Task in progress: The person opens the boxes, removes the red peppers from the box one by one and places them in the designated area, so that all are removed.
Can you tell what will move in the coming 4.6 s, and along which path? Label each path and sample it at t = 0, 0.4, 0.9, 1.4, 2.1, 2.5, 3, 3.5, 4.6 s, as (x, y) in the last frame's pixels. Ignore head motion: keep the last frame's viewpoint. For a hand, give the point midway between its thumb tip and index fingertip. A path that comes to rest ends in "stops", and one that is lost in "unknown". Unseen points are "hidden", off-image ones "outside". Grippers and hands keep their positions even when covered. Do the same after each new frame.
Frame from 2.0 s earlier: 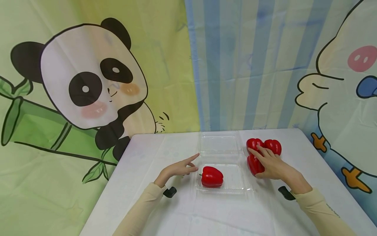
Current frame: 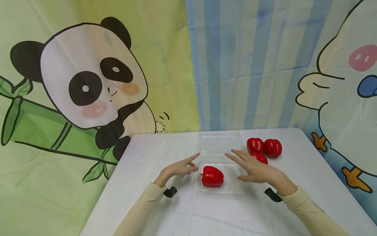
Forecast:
right hand: (231, 169) (224, 173) (218, 178) (213, 181) (211, 180) (211, 180) (211, 181) (212, 180) (215, 174)

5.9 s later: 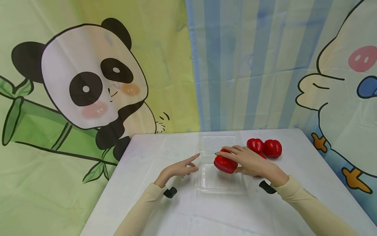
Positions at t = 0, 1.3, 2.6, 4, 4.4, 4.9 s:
red bell pepper: (226, 162) (244, 156) (269, 157) (278, 163) stops
right hand: (226, 165) (246, 159) (271, 161) (277, 166) (275, 167) (275, 168)

